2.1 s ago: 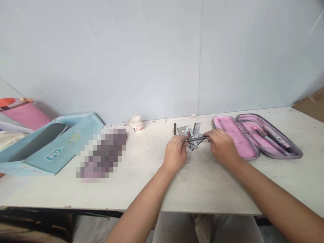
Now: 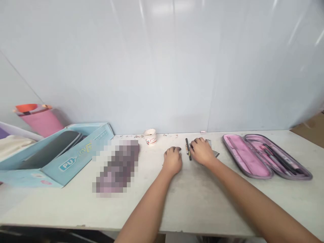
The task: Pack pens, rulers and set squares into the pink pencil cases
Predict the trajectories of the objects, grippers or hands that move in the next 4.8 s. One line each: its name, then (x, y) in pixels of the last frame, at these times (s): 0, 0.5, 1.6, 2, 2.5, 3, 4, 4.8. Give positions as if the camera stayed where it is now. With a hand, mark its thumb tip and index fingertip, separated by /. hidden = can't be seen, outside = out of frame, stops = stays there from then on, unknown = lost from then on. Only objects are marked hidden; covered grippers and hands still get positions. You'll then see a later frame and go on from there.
black marker with gold band: (188, 149) (187, 147) (260, 135) (278, 144) (272, 145) (274, 153) stops
short wooden pencil: (186, 148) (186, 148) (186, 148) (186, 148) (186, 148) (187, 148) (226, 143) (229, 138)
left hand: (180, 154)/(181, 149) (183, 157)/(185, 154) (264, 139)/(262, 137) (280, 150)/(277, 145) (250, 158)/(247, 152) (178, 148)/(180, 144) (200, 135)/(199, 137) (209, 134)/(211, 128)
right hand: (191, 147)/(193, 146) (186, 151)/(191, 150) (263, 145)/(262, 145) (279, 151)/(273, 152) (266, 147)/(270, 146) (189, 149)/(192, 146) (231, 145)/(230, 144) (233, 141)/(231, 141)

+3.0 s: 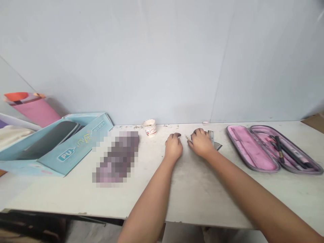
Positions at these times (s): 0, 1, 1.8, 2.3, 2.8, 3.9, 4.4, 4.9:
short wooden pencil: (188, 140) (229, 135) (233, 131) (214, 144) (216, 144) (216, 147) (219, 150) (219, 150)
small white-pink pencil sharpener: (206, 122) (206, 122) (211, 124) (207, 141) (206, 146) (212, 146) (213, 149) (214, 148)
left hand: (178, 140)/(181, 136) (202, 127)/(201, 129) (212, 125)/(214, 119) (208, 139)/(207, 143) (206, 140)/(206, 148) (218, 146)/(216, 147) (219, 151)/(218, 150) (219, 151)/(218, 150)
right hand: (190, 140)/(193, 138) (235, 138)/(234, 136) (237, 134)/(235, 133) (224, 147)/(218, 146) (223, 146)/(220, 144) (222, 151)/(219, 151) (219, 149)/(221, 159) (218, 148)/(221, 160)

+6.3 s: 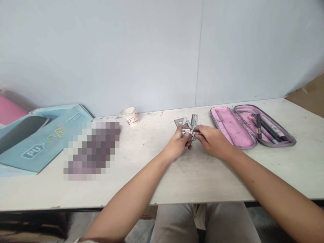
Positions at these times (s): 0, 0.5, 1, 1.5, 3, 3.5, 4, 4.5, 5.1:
short wooden pencil: (196, 133) (198, 126) (196, 126) (194, 124) (260, 131) stops
small white-pink pencil sharpener: (187, 132) (184, 130) (188, 131) (193, 129) (190, 124) (70, 118) (88, 113) (104, 109) (243, 93)
left hand: (192, 131)/(190, 131) (191, 132)/(192, 126) (193, 134)/(194, 126) (195, 133)/(194, 123) (191, 129)/(190, 126) (106, 121)/(109, 121) (120, 118)/(121, 116) (128, 115)/(131, 112) (231, 104)/(234, 97)
right hand: (196, 135)/(195, 134) (200, 130)/(199, 126) (200, 131)/(193, 122) (199, 130)/(193, 116) (213, 117)/(214, 118) (130, 121)/(131, 116) (135, 127)/(132, 124) (134, 119)/(135, 111) (239, 102)/(236, 97)

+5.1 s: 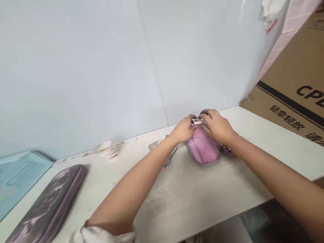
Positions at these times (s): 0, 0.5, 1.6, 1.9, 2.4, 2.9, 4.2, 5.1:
small white-pink pencil sharpener: (197, 122) (212, 118) (214, 124) stops
red pen with yellow tip: (162, 156) (162, 156) (158, 147) (184, 142) (228, 138) hidden (244, 145) (244, 145)
clear gray set square: (153, 146) (153, 146) (153, 146) (153, 146) (153, 146) (153, 146) (148, 158) (146, 157)
left hand: (196, 126)/(197, 119) (204, 122)/(207, 116) (158, 150)/(159, 150) (186, 142)/(188, 142) (236, 145)/(229, 143) (214, 146)/(211, 144) (145, 165)/(144, 161) (145, 167)/(140, 154)
right hand: (201, 124)/(198, 119) (215, 118)/(213, 114) (160, 157)/(161, 151) (188, 151)/(186, 146) (235, 134)/(235, 134) (237, 136)/(236, 138) (152, 156)/(155, 153) (144, 144)/(144, 148)

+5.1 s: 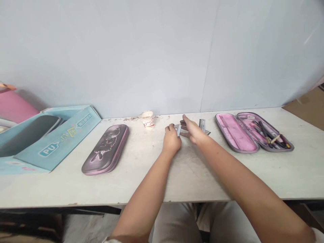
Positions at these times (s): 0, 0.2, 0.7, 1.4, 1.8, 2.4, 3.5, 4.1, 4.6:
clear gray set square: (178, 130) (178, 129) (186, 121) (228, 122) (228, 123) hidden (227, 124) stops
clear gray protractor: (207, 132) (207, 132) (207, 132) (207, 132) (206, 133) (203, 135) (238, 135) (234, 133) (234, 133)
short clear straight ruler: (202, 126) (202, 126) (202, 126) (202, 126) (202, 126) (202, 126) (202, 126) (188, 122) hidden
left hand: (177, 138)/(174, 126) (176, 137)/(172, 125) (182, 131)/(183, 128) (239, 140)/(235, 131) (210, 133)/(208, 128) (197, 138)/(197, 131) (242, 143)/(238, 133) (194, 121)/(194, 120) unknown
right hand: (182, 116)/(179, 121) (183, 119)/(178, 124) (183, 127)/(183, 124) (238, 127)/(234, 122) (235, 128)/(232, 124) (216, 115)/(207, 118) (239, 130)/(236, 120) (237, 127)/(229, 121) (193, 116)/(189, 120)

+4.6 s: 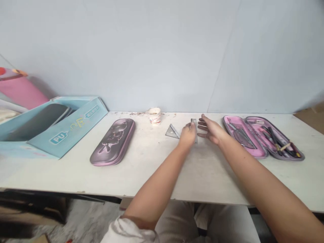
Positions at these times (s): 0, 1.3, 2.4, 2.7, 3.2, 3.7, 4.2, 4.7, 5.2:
pink-lined zip pencil case: (262, 138) (262, 138) (262, 138) (262, 138) (262, 138) (249, 142) (233, 135) (229, 129) (209, 124)
small clear gray set square: (172, 132) (172, 132) (192, 132) (232, 121) (242, 130) hidden hidden hidden hidden
right hand: (201, 116)/(197, 120) (246, 129)/(239, 124) (195, 134)/(192, 127) (235, 123)/(233, 117) (248, 143)/(250, 130) (279, 132)/(274, 138) (267, 123)/(256, 123) (271, 126)/(257, 128) (240, 135)/(234, 131)

